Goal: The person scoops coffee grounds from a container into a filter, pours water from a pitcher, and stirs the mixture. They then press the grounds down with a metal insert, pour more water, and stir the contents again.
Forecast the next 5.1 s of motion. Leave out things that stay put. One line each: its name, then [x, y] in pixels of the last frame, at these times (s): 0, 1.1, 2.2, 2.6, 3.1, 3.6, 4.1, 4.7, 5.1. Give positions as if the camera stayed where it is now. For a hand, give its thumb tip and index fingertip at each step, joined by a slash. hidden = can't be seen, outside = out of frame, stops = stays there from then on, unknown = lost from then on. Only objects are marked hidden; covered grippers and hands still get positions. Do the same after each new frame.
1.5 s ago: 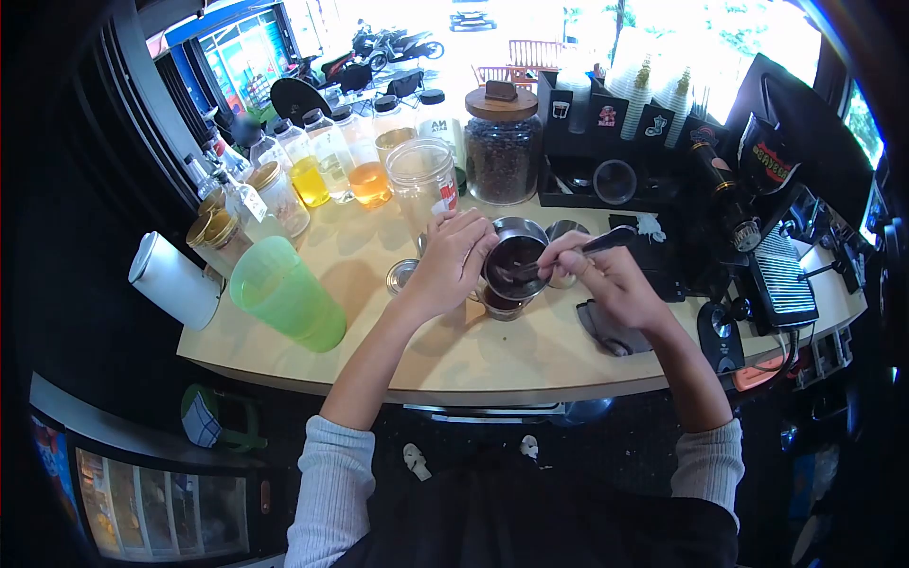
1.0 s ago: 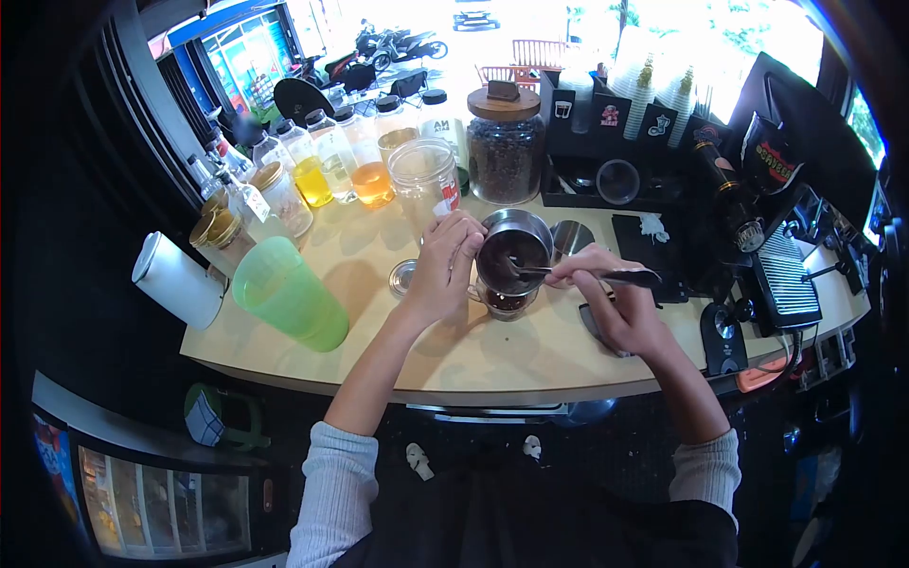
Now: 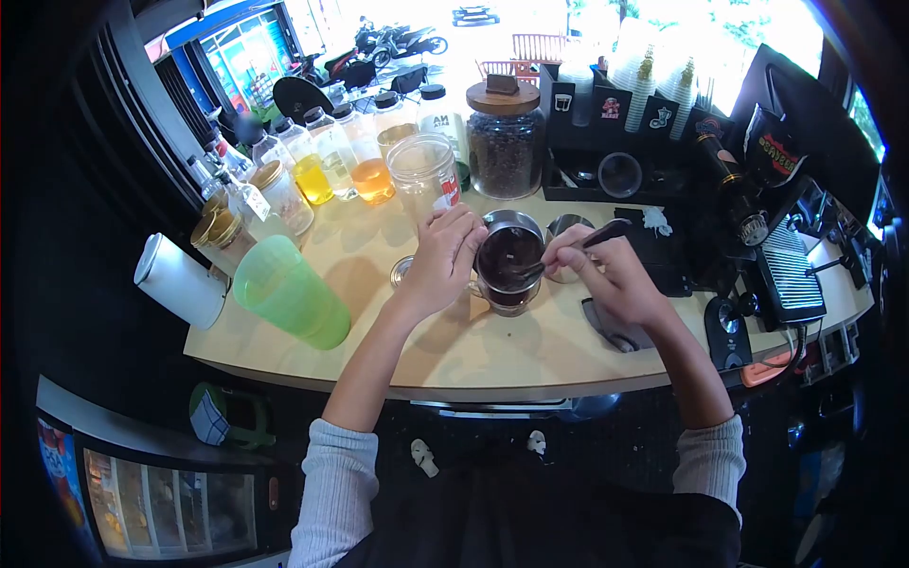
steel drip coffee filter: [508, 253] [505, 280] stops
long metal spoon: [565, 251] [539, 254] [460, 220] [458, 219] [454, 221] [457, 223] [460, 225] [451, 229] [447, 236]
stainless steel pitcher: [570, 241] [570, 241] [584, 232] [556, 221] [541, 227] [546, 231] [549, 233] [562, 218] [549, 222]
left hand: [482, 230]/[479, 238] [505, 260]/[501, 242] [459, 216]/[461, 214] [458, 218]/[462, 213] [455, 219]/[458, 215] [457, 221]/[459, 216] [461, 222]/[463, 218] [450, 231]/[458, 228] [445, 237]/[454, 233]
right hand: [563, 253]/[553, 266] [527, 261]/[530, 253] [613, 213]/[613, 227] [579, 197]/[586, 207] [551, 207]/[571, 209] [555, 212]/[580, 210] [556, 218]/[580, 213] [570, 197]/[593, 197] [557, 203]/[578, 196]

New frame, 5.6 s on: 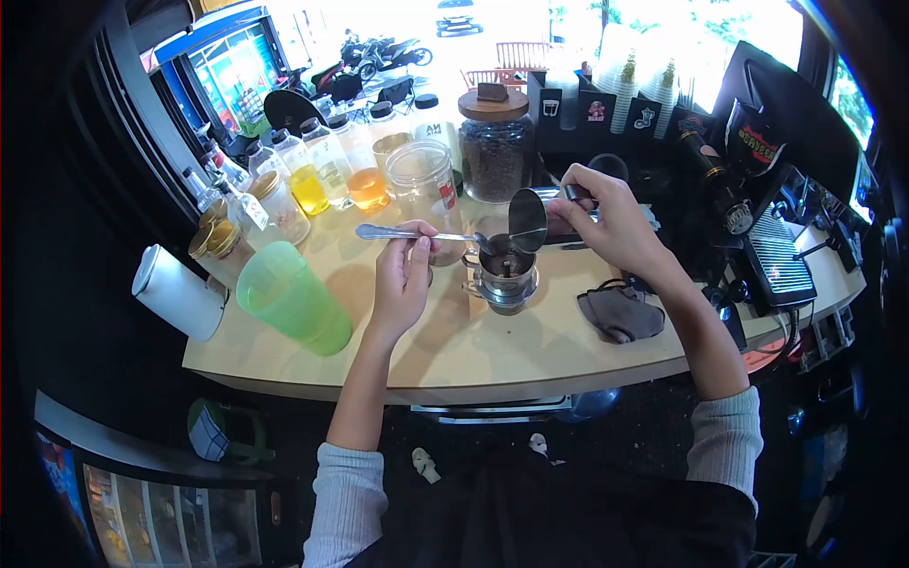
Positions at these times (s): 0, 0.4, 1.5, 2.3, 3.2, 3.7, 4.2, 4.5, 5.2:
steel drip coffee filter: [506, 270] [506, 270] [506, 270] [506, 270] [508, 264] [508, 263] [509, 262] [506, 259] [508, 251]
long metal spoon: [425, 236] [429, 242] [453, 239] [525, 252] [534, 278] [537, 270] [531, 278] [534, 285] [542, 267]
stainless steel pitcher: [547, 220] [540, 214] [566, 252] stops
left hand: [424, 239]/[432, 230] [431, 244]/[439, 241] [455, 243]/[458, 238] [528, 262]/[524, 243] [474, 247]/[480, 257] [472, 241]/[482, 250] [473, 240]/[482, 248] [472, 235]/[482, 245] [474, 228]/[476, 238]
right hand: [553, 205]/[575, 200] [541, 203]/[561, 195] [589, 228]/[590, 238] [532, 270]/[525, 236] [546, 310]/[537, 297] [547, 291]/[545, 276] [546, 301]/[542, 287] [543, 312]/[541, 298] [562, 283]/[559, 268]

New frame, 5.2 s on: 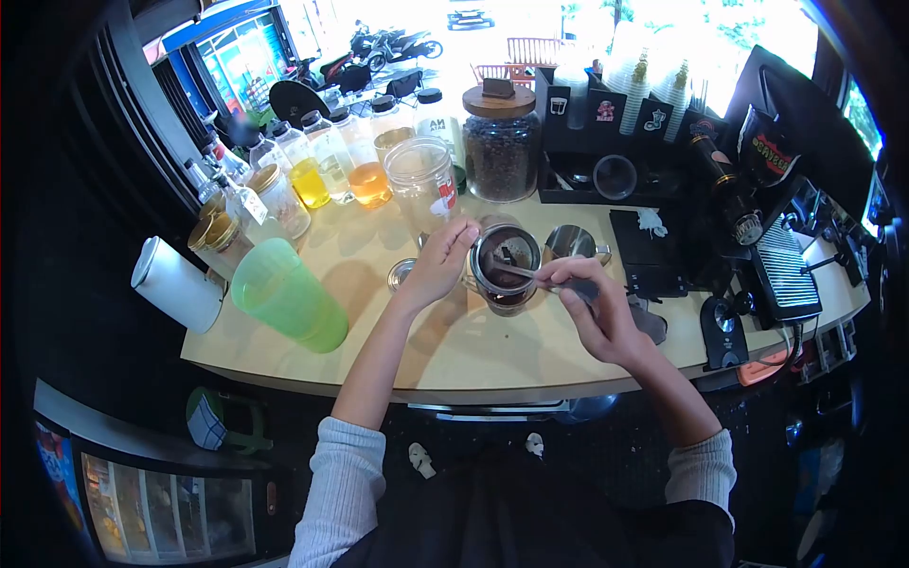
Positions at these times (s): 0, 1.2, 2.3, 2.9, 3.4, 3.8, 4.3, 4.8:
steel drip coffee filter: [506, 258] [498, 260] [492, 241] [492, 257] [484, 254] stops
long metal spoon: [541, 277] [562, 254] [538, 271] [530, 287] [523, 305] stops
right hand: [561, 294]/[558, 279] [595, 231]/[583, 229] [552, 285]/[550, 273] [558, 308]/[558, 301] [548, 337]/[551, 330] [540, 341]/[541, 335] [539, 346]/[528, 336] [537, 351]/[525, 340]

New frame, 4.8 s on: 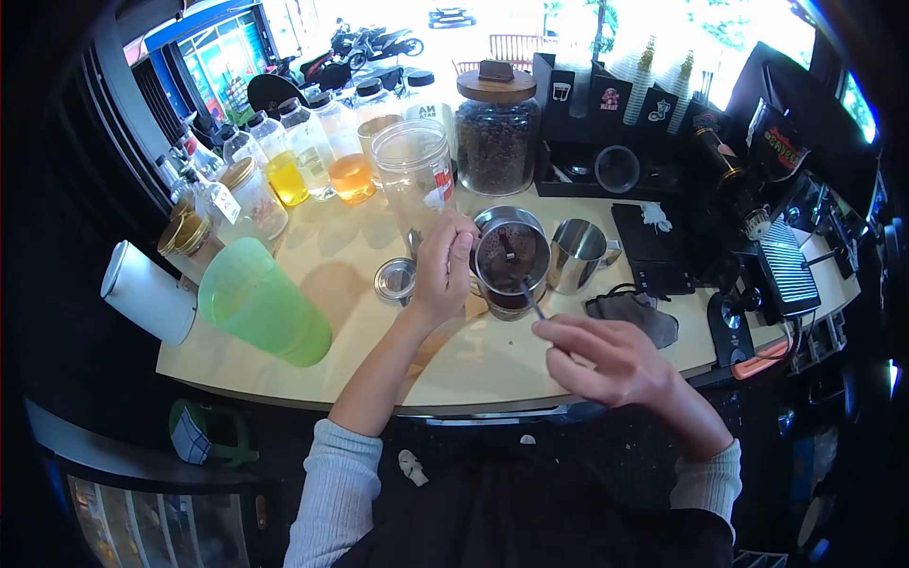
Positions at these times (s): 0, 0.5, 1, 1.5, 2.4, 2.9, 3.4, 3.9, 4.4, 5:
steel drip coffee filter: [510, 253] [512, 253] [512, 253] [512, 254] [521, 253] [527, 243] stops
long metal spoon: [540, 314] [556, 323] [555, 306] [547, 311] [569, 261] [550, 254] [556, 255] [570, 247] [594, 248] [594, 259]
left hand: [468, 231]/[472, 240] [468, 234]/[473, 241] [469, 233]/[473, 243] [468, 233]/[473, 243] [489, 240]/[484, 243] [496, 247]/[490, 241] [500, 250]/[493, 244] [502, 253]/[495, 249] [492, 245]/[490, 242] [484, 240]/[486, 241]
right hand: [560, 364]/[552, 353] [570, 369]/[578, 354] [569, 357]/[571, 345] [562, 365]/[554, 358] [594, 296]/[605, 288] [532, 282]/[551, 254] [535, 265]/[562, 243] [547, 241]/[571, 232] [625, 207]/[613, 220] [668, 228]/[641, 236]

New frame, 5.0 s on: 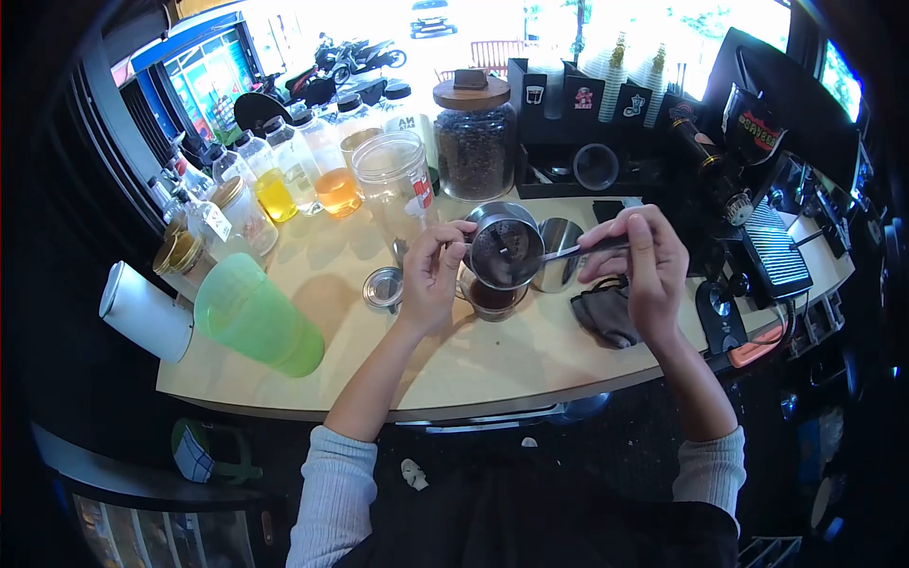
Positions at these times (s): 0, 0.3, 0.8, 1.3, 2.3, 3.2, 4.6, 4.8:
long metal spoon: [565, 253] [566, 252] [554, 248] [550, 251] [540, 262] [564, 252] [576, 272] [592, 271]
right hand: [636, 216]/[611, 227] [624, 208]/[600, 221] [600, 202]/[582, 220] [599, 205]/[576, 222] [562, 277]/[549, 279] [628, 230]/[596, 242] [600, 278]/[587, 277] [638, 262]/[611, 272]

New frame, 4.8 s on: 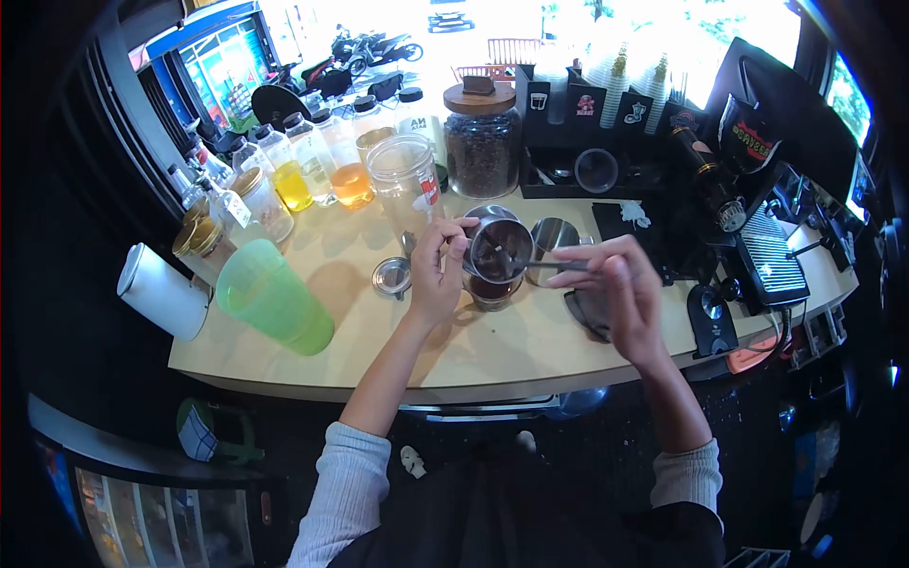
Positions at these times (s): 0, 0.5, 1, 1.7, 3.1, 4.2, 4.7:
steel drip coffee filter: [497, 246] [475, 248] [484, 247] [474, 248] [490, 261] [487, 258] [487, 252]
long metal spoon: [565, 266] [568, 305] [549, 316] [545, 323] stops
stainless steel pitcher: [552, 248] [552, 248] [552, 248] [556, 250] [547, 223] [535, 222] [546, 227]
left hand: [461, 234]/[463, 239] [431, 238]/[442, 237] [443, 237]/[451, 235] [435, 237]/[443, 235] [462, 233]/[461, 237] [452, 236]/[462, 236] [454, 237]/[458, 236]
right hand: [609, 260]/[587, 268] [579, 314]/[572, 316] [554, 342]/[554, 330] [580, 236]/[580, 242] [548, 202]/[566, 197] [535, 198]/[548, 194] [545, 207]/[562, 198]

